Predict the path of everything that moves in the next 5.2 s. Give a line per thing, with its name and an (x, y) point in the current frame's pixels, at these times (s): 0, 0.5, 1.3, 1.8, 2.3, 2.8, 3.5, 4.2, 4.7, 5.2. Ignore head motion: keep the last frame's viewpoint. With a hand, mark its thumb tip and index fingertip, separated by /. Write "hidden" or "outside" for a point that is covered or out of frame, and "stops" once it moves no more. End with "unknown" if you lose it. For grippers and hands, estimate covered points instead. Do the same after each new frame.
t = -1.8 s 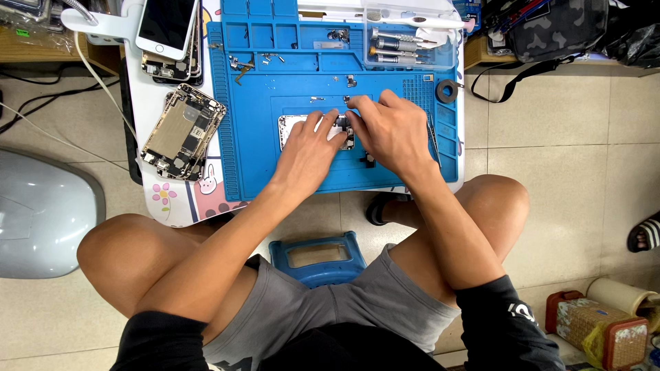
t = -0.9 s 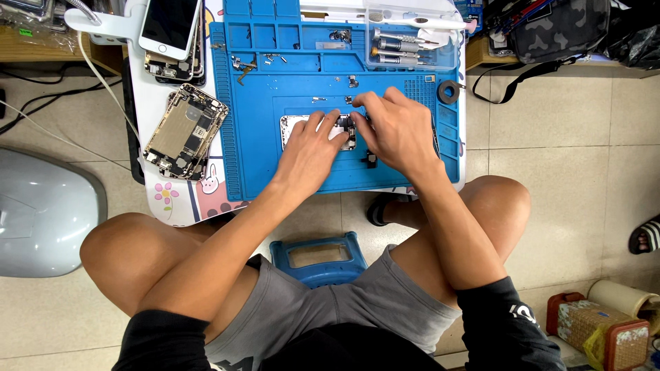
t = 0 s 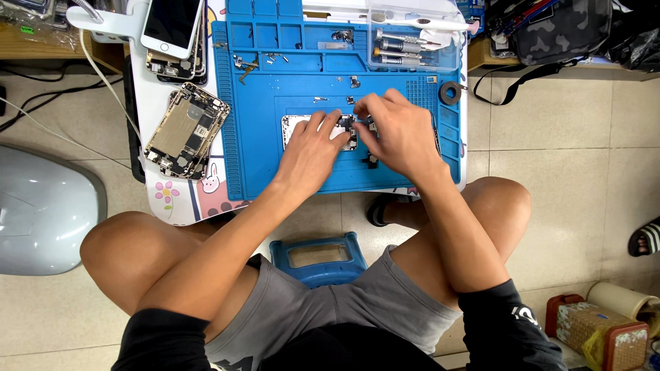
light blue precision screwdriver: (367, 122) (369, 120) (430, 103) (437, 111) (427, 113) (422, 116) (418, 118) (412, 117) (398, 120) (415, 107)
left hand: (332, 145)/(344, 139) (332, 146)/(345, 139) (335, 146)/(347, 138) (332, 147)/(330, 151) (325, 156)/(325, 159) (326, 153)/(329, 155) (327, 155)/(332, 157) (318, 126)/(318, 132) (306, 104)/(316, 118) (343, 115)/(350, 126)
right hand: (360, 123)/(359, 113) (362, 120)/(365, 119) (449, 97)/(440, 97) (475, 93)/(439, 101) (460, 96)/(428, 103) (454, 98)/(422, 108) (446, 101)/(414, 110) (439, 99)/(409, 111) (424, 101)/(397, 112) (447, 95)/(419, 101)

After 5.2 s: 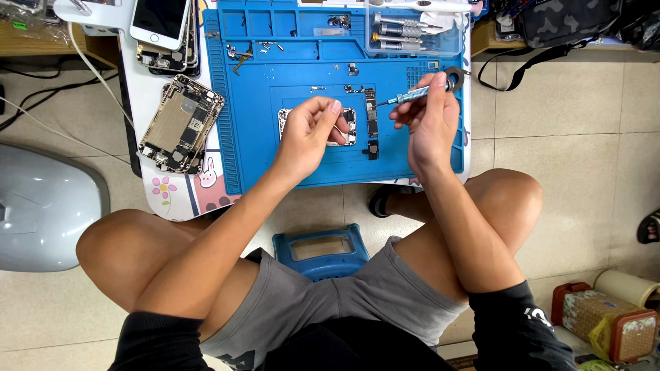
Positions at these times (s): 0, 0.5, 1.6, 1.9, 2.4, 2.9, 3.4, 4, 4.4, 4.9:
light blue precision screwdriver: (412, 95) (394, 99) (395, 105) (394, 106) (396, 105) (379, 99) (377, 99) (370, 106) stops
left hand: (338, 105)/(346, 116) (331, 102)/(343, 108) (342, 108)/(354, 114) (341, 109)/(353, 115) (333, 114)/(339, 110) (342, 149)/(344, 126) (342, 144)/(343, 124) (338, 142)/(344, 128) stops
right hand: (445, 81)/(416, 88) (414, 89)/(386, 94) (384, 103)/(380, 103) (381, 102)/(379, 103) (382, 100)/(380, 102) (366, 95)/(367, 104) (363, 95)/(366, 106) (354, 105)/(359, 117) stops

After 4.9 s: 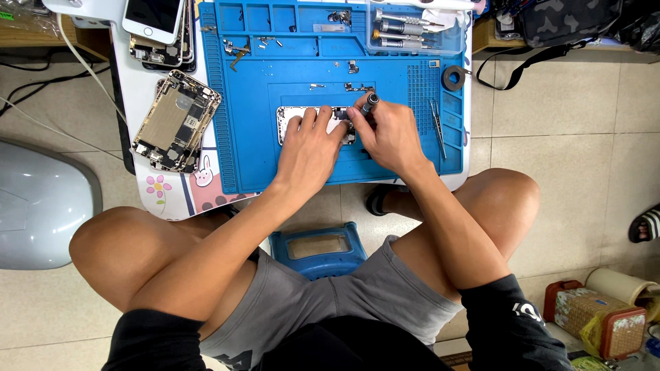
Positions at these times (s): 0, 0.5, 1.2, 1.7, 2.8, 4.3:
right hand: (352, 107)/(356, 116) (351, 109)/(356, 118) (347, 115)/(354, 119) (350, 118)/(350, 101) (360, 113)/(361, 116) (363, 121)/(362, 120)

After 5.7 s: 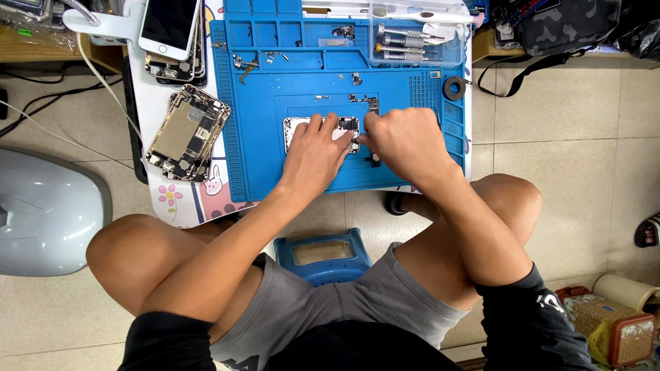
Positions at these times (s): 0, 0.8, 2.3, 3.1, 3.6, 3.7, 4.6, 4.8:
light blue precision screwdriver: hidden hidden (463, 108) (467, 119) (461, 115) (462, 116) (462, 126) (462, 129)
curved metal tweezers: hidden (440, 135) (440, 135) (440, 135) (440, 135) (440, 135) (426, 133) (413, 138)
left hand: (345, 149)/(349, 138) (345, 149)/(349, 138) (354, 170)/(353, 143) stops
right hand: (377, 137)/(376, 128) (378, 136)/(375, 129) (466, 111)/(461, 101) (466, 125)/(474, 128) (458, 120)/(466, 123) (456, 114)/(465, 115) (423, 136)/(423, 126) (413, 147)/(409, 136)

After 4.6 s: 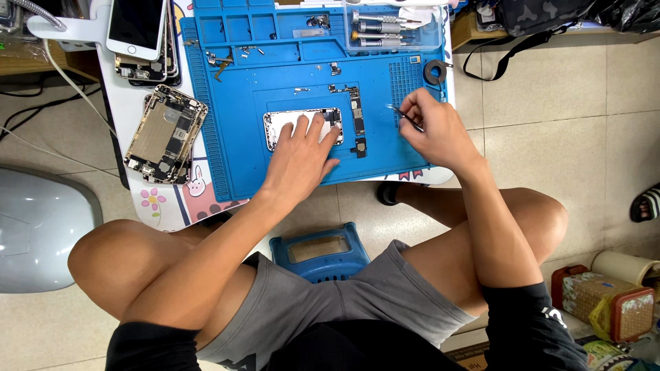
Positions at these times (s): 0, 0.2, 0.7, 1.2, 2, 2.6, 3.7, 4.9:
curved metal tweezers: (408, 118) (395, 125) (377, 148) (373, 143) (344, 106) (337, 103) (353, 106) (344, 113)
small black phone component: (360, 148) (360, 148) (360, 148) (360, 149) (330, 120) (323, 118) stops
left hand: (335, 160)/(334, 131) (335, 160)/(332, 129) (333, 158)/(325, 125) stops
right hand: (405, 122)/(405, 112) (396, 134)/(391, 123) (365, 151)/(363, 135) (370, 154)/(368, 137) (335, 111)/(327, 111) (328, 109)/(324, 111) (345, 112)/(342, 107) (342, 114)/(338, 114)

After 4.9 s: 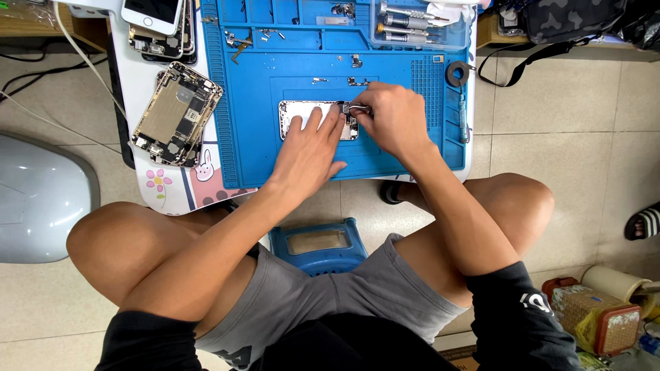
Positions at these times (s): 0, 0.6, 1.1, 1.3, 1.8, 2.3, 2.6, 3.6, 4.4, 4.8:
light blue precision screwdriver: (463, 116) (463, 116) (463, 116) (463, 116) hidden hidden hidden hidden (477, 99) (482, 90)
curved metal tweezers: (362, 108) (361, 107) (362, 107) (364, 113) (431, 91) (432, 110) (428, 114) (434, 132) stops
left hand: (342, 165)/(341, 119) (329, 158)/(334, 124) (335, 146)/(337, 112) (337, 144)/(338, 112) (340, 146)/(337, 107) (340, 148)/(352, 115) (343, 147)/(351, 117) (344, 145)/(353, 114) (349, 133)/(351, 128) (356, 133)/(357, 145)
right hand: (361, 109)/(357, 108) (358, 109)/(357, 105) (360, 109)/(358, 106) (359, 113)/(357, 109) (428, 92)/(427, 95) (431, 109)/(430, 108) (426, 118)/(427, 110) (468, 109)/(475, 103) (476, 110)/(481, 112) (483, 94)/(488, 97)

